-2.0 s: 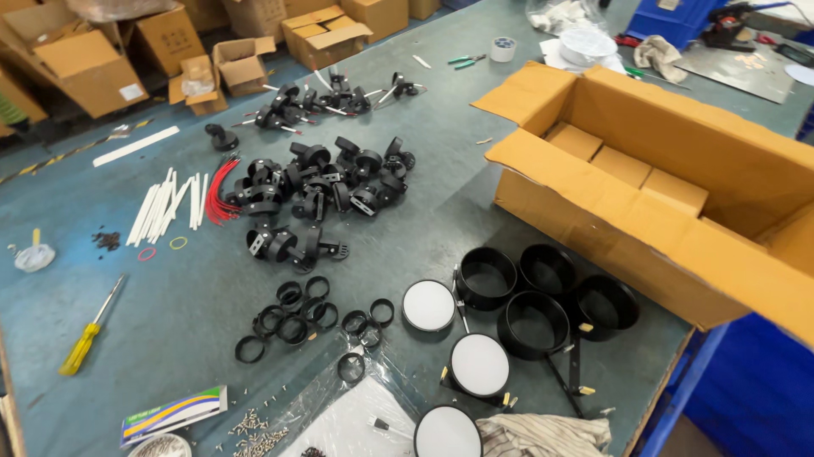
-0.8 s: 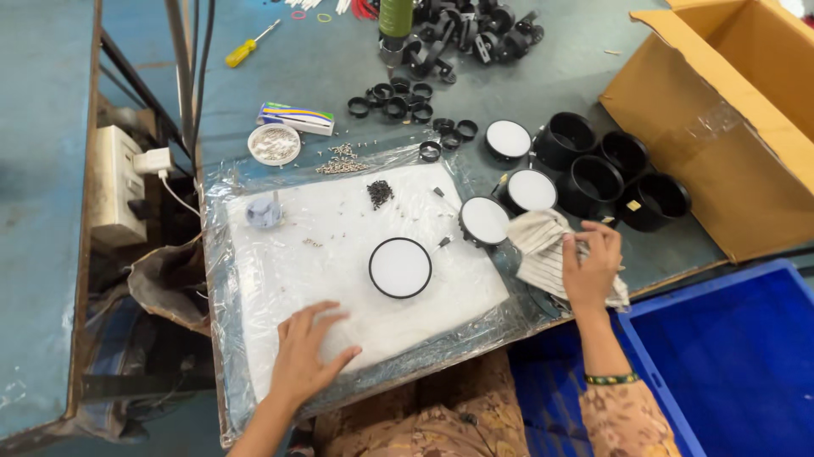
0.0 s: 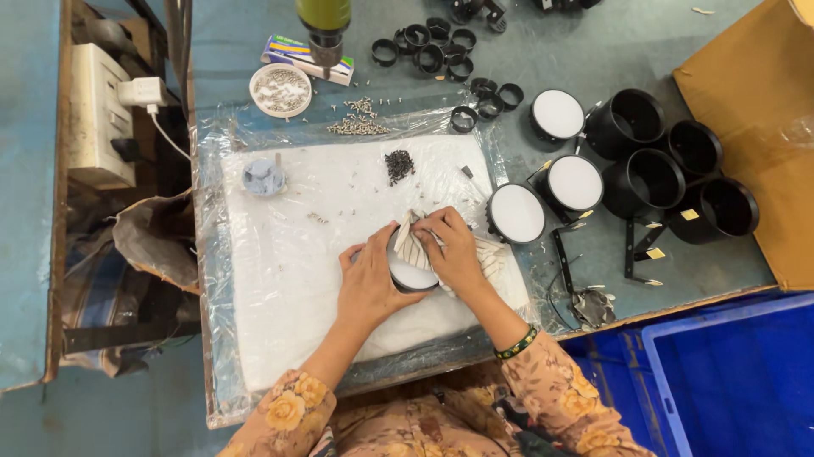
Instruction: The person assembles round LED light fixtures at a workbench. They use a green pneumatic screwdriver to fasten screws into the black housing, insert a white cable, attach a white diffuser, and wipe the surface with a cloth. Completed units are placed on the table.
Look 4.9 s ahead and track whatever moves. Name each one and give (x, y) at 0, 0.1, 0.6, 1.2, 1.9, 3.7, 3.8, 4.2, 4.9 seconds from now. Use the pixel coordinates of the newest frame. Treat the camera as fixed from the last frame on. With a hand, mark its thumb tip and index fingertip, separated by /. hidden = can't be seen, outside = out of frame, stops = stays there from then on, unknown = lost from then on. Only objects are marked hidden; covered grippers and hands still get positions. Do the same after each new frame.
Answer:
round black LED light with white diffuser: (412, 263) (410, 263) (401, 267) (417, 261) (418, 261) hidden hidden (429, 273) (444, 300)
white striped cloth: (460, 254) (458, 253) (454, 258) (466, 314) (609, 255) (622, 274) stops
right hand: (420, 233)/(417, 226) (418, 242)/(415, 235) (409, 242)/(405, 238) (441, 300)/(438, 297) (584, 273)/(601, 259) (565, 357)/(568, 357) (558, 363)/(560, 362) (508, 379)/(513, 375) (458, 314)/(471, 276)

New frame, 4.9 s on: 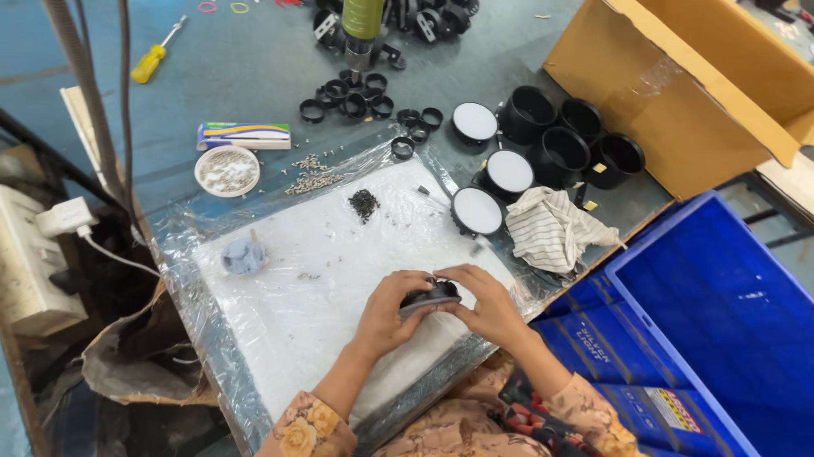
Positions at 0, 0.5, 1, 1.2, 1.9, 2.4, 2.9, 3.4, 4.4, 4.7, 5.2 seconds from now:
round black LED light with white diffuser: (430, 298) (444, 304) (459, 274) (459, 277) stops
left hand: (431, 307)/(425, 283) (450, 319)/(449, 295) (470, 283)/(462, 263) (468, 286)/(459, 266) (471, 290)/(463, 271) (468, 294)/(470, 268) (465, 292)/(471, 268) (470, 293)/(463, 271) (474, 295)/(460, 276) (474, 295)/(461, 276) (467, 293)/(464, 269)
right hand: (444, 306)/(443, 271) (460, 305)/(455, 283) (469, 284)/(479, 261) (468, 286)/(479, 265) (461, 286)/(473, 265) (465, 289)/(476, 266) (463, 288)/(475, 266) (460, 293)/(473, 266) (461, 288)/(471, 266) (464, 286)/(472, 265) (467, 283)/(472, 264)

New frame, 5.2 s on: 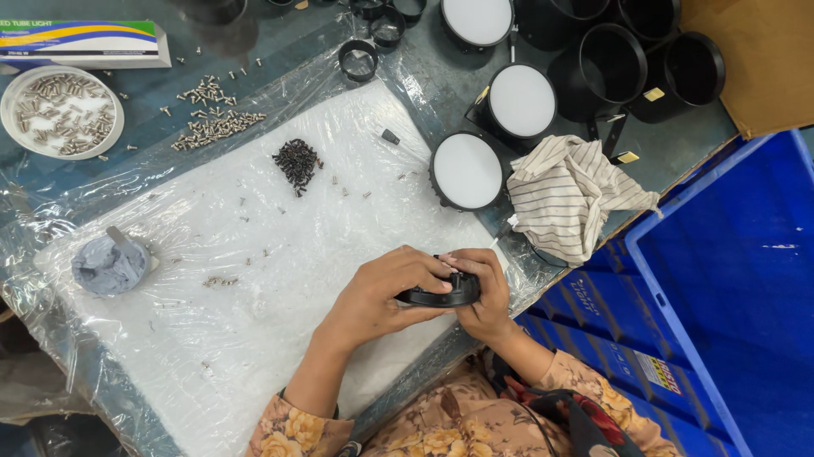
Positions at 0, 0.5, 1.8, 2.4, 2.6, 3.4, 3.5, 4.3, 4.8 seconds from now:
round black LED light with white diffuser: (440, 291) (441, 290) (440, 272) (449, 279) (449, 273) (415, 267) (429, 278) stops
left hand: (445, 317)/(442, 288) (440, 317)/(441, 286) (450, 284)/(440, 259) (460, 287)/(448, 263) (456, 284)/(443, 257) (434, 273)/(424, 247) (438, 288)/(427, 259) (441, 300)/(438, 272) (443, 298)/(440, 273)
right hand: (448, 280)/(456, 259) (448, 279)/(456, 259) outside outside (238, 357)/(223, 350) (263, 222)/(261, 219) (289, 238)/(284, 228) (451, 284)/(448, 270) (444, 288)/(447, 279)

